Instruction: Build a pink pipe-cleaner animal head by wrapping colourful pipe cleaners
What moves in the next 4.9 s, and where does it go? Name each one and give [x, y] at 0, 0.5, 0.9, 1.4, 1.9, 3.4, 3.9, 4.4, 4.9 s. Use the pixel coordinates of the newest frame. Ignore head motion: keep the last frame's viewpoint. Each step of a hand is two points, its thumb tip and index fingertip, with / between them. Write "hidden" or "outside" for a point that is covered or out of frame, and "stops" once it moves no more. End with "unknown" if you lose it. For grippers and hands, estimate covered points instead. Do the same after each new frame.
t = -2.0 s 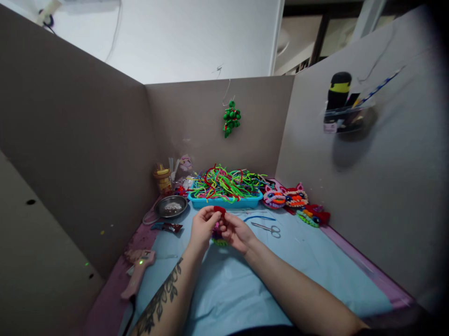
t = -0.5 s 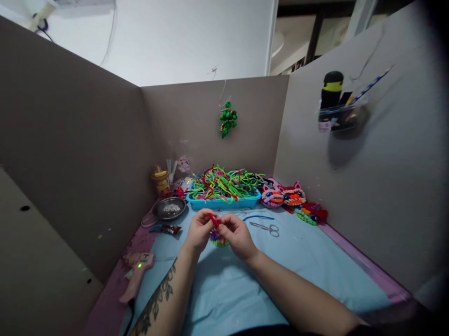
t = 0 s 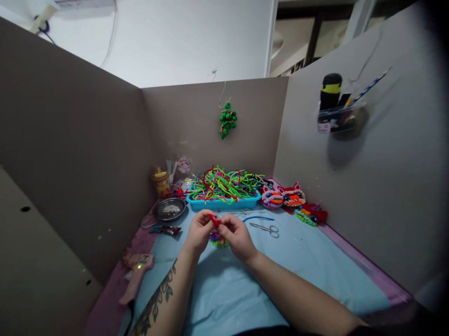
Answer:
right hand: [218, 225]/[221, 229] [220, 224]/[220, 229] [224, 218]/[224, 224] [224, 215]/[224, 221] [224, 216]/[224, 218] [224, 217]/[220, 214] stops

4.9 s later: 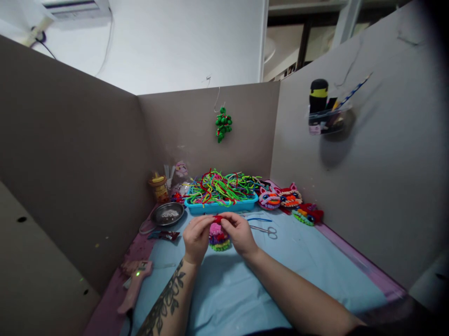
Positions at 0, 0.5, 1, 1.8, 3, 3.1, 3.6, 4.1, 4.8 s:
small red pipe-cleaner coil: [217, 218] [217, 218] [218, 218] [220, 220] [220, 219] [220, 219] [205, 212] [210, 213] [211, 214]
left hand: [210, 224]/[215, 220] [210, 224]/[215, 220] [210, 224]/[215, 220] [210, 225]/[217, 222] [211, 224]/[217, 221] [211, 224]/[216, 221] [204, 214]/[200, 212] [208, 216]/[204, 215] [209, 216]/[205, 215]
right hand: [222, 219]/[218, 218] [222, 220]/[218, 218] [222, 221]/[220, 216] [221, 224]/[219, 218] [222, 224]/[220, 216] [223, 223]/[220, 216] [232, 221]/[236, 220] [232, 282]/[230, 273] [216, 236]/[211, 240]

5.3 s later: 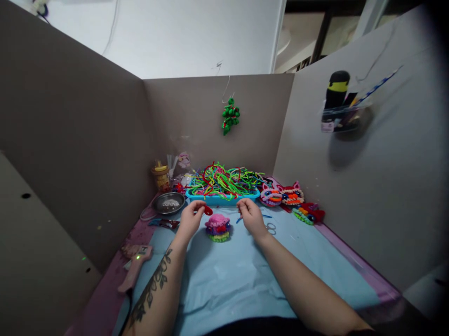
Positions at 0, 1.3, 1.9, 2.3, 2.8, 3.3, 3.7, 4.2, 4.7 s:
small red pipe-cleaner coil: [208, 211] [198, 227] hidden hidden hidden hidden hidden [198, 236] [198, 236]
left hand: [206, 207]/[207, 205] [197, 222]/[199, 219] [218, 217]/[220, 215] [224, 221]/[227, 220] [222, 222]/[226, 225] [220, 222]/[224, 221] [228, 237]/[225, 240] [191, 202]/[191, 208] [183, 199]/[184, 198]
right hand: [240, 203]/[237, 207] [239, 206]/[236, 209] [229, 213]/[229, 211] [225, 217]/[226, 215] [223, 220]/[222, 220] [229, 226]/[225, 223] [219, 241]/[220, 236] [229, 187]/[226, 189] [226, 175]/[223, 175]

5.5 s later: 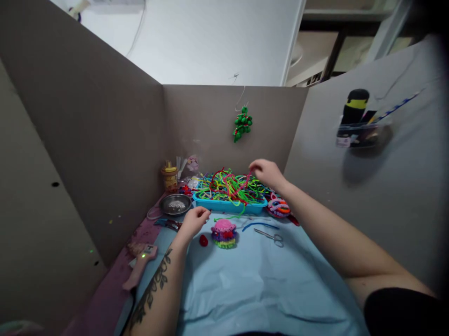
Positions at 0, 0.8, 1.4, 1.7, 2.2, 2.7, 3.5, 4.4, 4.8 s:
long pink pipe cleaner: [247, 179] [275, 167] [255, 195] [255, 210] [240, 190] [213, 210] [186, 188] stops
long red pipe cleaner: hidden [233, 174] [228, 200] [228, 200] [228, 200] [228, 200] [222, 203] [262, 164] hidden
left hand: [210, 212]/[210, 217] [207, 210]/[207, 214] [209, 212]/[210, 214] [211, 213]/[211, 215] [220, 215]/[221, 211] [221, 215]/[223, 213] [188, 198]/[188, 199] stops
right hand: [258, 169]/[252, 167] [300, 160]/[302, 157] [264, 177]/[261, 174] [264, 200]/[257, 200] [248, 206]/[248, 206] [233, 225]/[222, 220] [235, 206]/[228, 201] [259, 167]/[258, 170] [244, 173]/[244, 175]

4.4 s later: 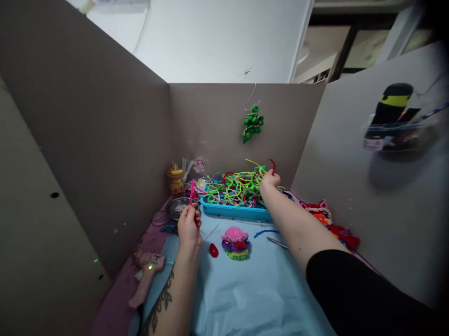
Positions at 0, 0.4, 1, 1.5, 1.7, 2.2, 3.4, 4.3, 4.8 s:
long pink pipe cleaner: [193, 192] [195, 192] [219, 207] [231, 220] [231, 219] [246, 230] [295, 255] [302, 250] [297, 237]
left hand: [196, 205]/[196, 205] [199, 206]/[198, 205] [213, 210]/[213, 207] [228, 221]/[228, 216] [228, 222]/[230, 217] [231, 221]/[231, 212] [240, 228]/[236, 236] [252, 235]/[249, 234] [247, 237]/[249, 236]
right hand: [270, 170]/[268, 173] [253, 175]/[254, 177] [248, 188]/[244, 191] [257, 201]/[251, 191] [258, 198]/[251, 192] [256, 219]/[250, 223] [252, 234]/[247, 226] [258, 236]/[252, 232] [256, 234]/[255, 235]

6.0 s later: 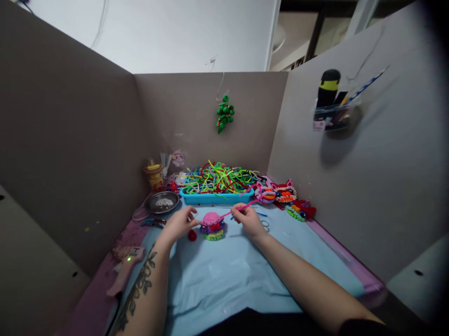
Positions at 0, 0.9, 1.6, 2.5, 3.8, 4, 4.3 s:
small red pipe-cleaner coil: [192, 235] [195, 231] [197, 208] [196, 202] [207, 211] stops
long pink pipe cleaner: [251, 203] [252, 202] [254, 201] [256, 202] [252, 199] [254, 203] [240, 198]
left hand: [200, 223]/[199, 214] [194, 237]/[194, 224] [200, 209]/[196, 207] [196, 204]/[194, 204] [205, 209]/[207, 212] stops
right hand: [231, 210]/[232, 213] [230, 212]/[231, 213] [229, 214]/[230, 215] [229, 216]/[229, 218] [226, 213]/[226, 213] [231, 205]/[233, 208] [228, 226]/[228, 226]

